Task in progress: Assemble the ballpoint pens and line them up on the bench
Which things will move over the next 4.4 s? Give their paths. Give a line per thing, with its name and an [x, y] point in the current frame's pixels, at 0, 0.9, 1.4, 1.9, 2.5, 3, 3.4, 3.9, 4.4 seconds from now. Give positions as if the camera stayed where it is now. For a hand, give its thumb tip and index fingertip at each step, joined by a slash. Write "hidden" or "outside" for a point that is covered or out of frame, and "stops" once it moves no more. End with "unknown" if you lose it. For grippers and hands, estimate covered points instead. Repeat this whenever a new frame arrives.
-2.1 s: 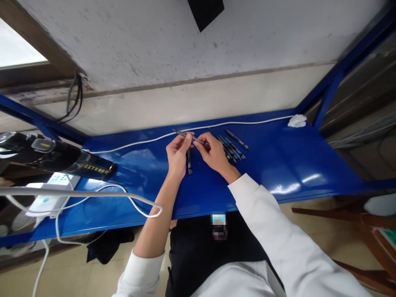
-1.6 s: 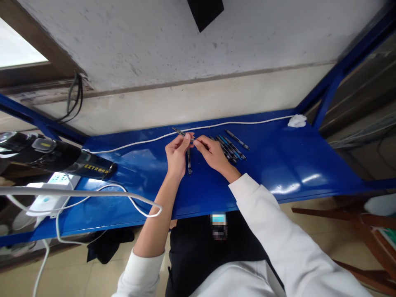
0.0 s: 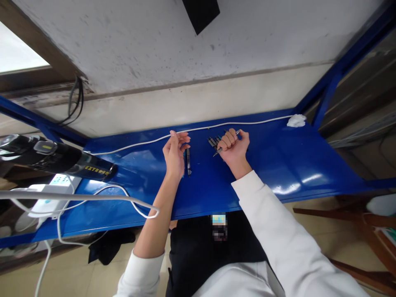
grey-black ballpoint pen: [226, 144] [226, 144] [226, 142] [212, 124] [186, 140] [186, 140] [192, 150] [193, 153] [193, 153]
left hand: [172, 130]/[187, 135] [176, 130]/[189, 136] [184, 134]/[191, 137] [201, 142]/[198, 135] [183, 133]/[190, 136] [184, 133]/[193, 136] [198, 141]/[195, 137] [201, 148]/[199, 142] [193, 150]/[197, 139]
right hand: [241, 124]/[237, 141] [241, 124]/[237, 140] [239, 122]/[237, 139] [221, 121]/[217, 131] [193, 142]/[194, 152] [193, 143]/[194, 155] [193, 157]/[204, 164] [212, 152]/[219, 149] [214, 148]/[217, 150]

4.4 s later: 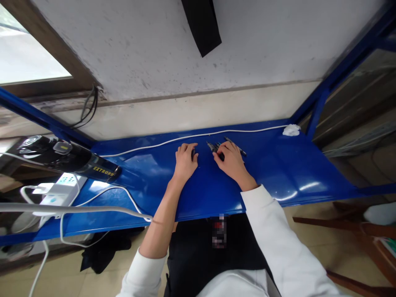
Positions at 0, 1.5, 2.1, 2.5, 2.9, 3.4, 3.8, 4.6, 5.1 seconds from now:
left hand: [194, 155]/[198, 145] [192, 133]/[196, 131] [191, 132]/[193, 134] [191, 133]/[192, 136] [190, 133]/[192, 135] [194, 134]/[193, 134] [191, 134]/[188, 135] [195, 136]/[194, 133] [197, 136]/[193, 135]
right hand: [215, 153]/[217, 156] [197, 143]/[194, 146] [195, 144]/[194, 148] [194, 145]/[196, 149] [195, 144]/[196, 149] [196, 144]/[195, 150] [194, 144]/[197, 149] [197, 143]/[198, 149] [197, 144]/[199, 146]

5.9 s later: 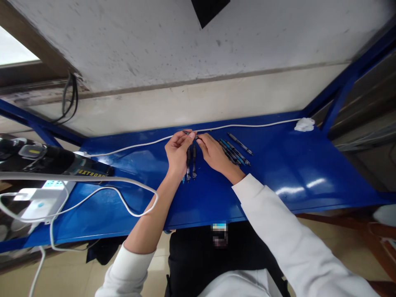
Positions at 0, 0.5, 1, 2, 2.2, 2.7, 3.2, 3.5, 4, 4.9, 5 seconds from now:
grey-grip ballpoint pen: [195, 137] [192, 136] [172, 131] [186, 133] [187, 134] [183, 132] [175, 133] [180, 134] [177, 133] [194, 137] [194, 138]
left hand: [196, 134]/[192, 134] [188, 131]/[187, 130] [162, 127]/[169, 128] [175, 127]/[179, 125] [186, 130]/[184, 124] [190, 133]/[180, 125] [171, 131]/[166, 131] [182, 132]/[176, 131] [181, 131]/[174, 127] [202, 139]/[197, 133] [202, 138]/[197, 134]
right hand: [197, 141]/[195, 141] [197, 141]/[196, 141] [198, 140]/[196, 142] [197, 141]/[195, 143] [197, 141]/[195, 141] [195, 143]/[198, 141] [211, 134]/[210, 133] [201, 138]/[199, 140] [197, 142]/[196, 143] [196, 144]/[203, 143] [196, 144]/[203, 144]

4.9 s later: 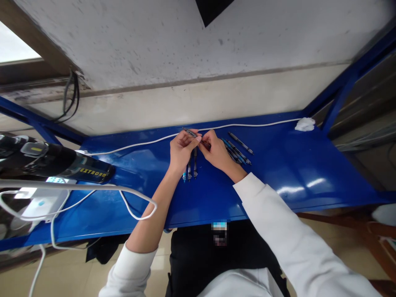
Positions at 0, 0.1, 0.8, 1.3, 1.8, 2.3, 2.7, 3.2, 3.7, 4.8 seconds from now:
left hand: [204, 137]/[198, 132] [204, 137]/[199, 133] [204, 137]/[201, 136] [203, 136]/[200, 137] [200, 135]/[198, 136] [200, 135]/[197, 134] [199, 134]/[197, 134] [198, 133]/[197, 132] [197, 133]/[196, 132] [195, 131]/[194, 133]

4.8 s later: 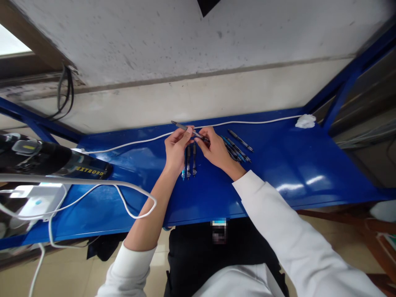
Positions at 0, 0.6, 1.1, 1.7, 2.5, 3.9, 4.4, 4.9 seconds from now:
right hand: [196, 139]/[199, 137] [195, 139]/[200, 138] [196, 138]/[199, 136] [196, 138]/[199, 136] [197, 137]/[199, 139] [198, 136]/[198, 138] [200, 129]/[198, 140] [201, 127]/[202, 138]

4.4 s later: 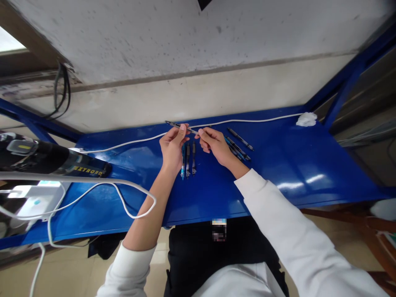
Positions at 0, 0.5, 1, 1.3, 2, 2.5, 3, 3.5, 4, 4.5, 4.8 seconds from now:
grey-grip ballpoint pen: [185, 129] [185, 127] [216, 127] [225, 137] [225, 139] [225, 137] [225, 130] [203, 122] [198, 136] [202, 149] [200, 154]
left hand: [187, 124]/[187, 131] [188, 125]/[191, 129] [183, 125]/[196, 126] [162, 118]/[183, 126] [163, 119]/[183, 126] [169, 119]/[185, 127] [178, 121]/[191, 128] [191, 127]/[192, 125] [203, 135]/[197, 126] [207, 146]/[208, 141] [205, 149]/[207, 144]
right hand: [199, 128]/[197, 139] [200, 125]/[202, 137] [226, 113]/[226, 119] [234, 116]/[235, 128] [235, 121]/[236, 132] [234, 116]/[236, 129] [231, 114]/[229, 124] [199, 134]/[194, 132] [195, 155]/[195, 156] [199, 163]/[204, 168] [216, 151]/[220, 151]

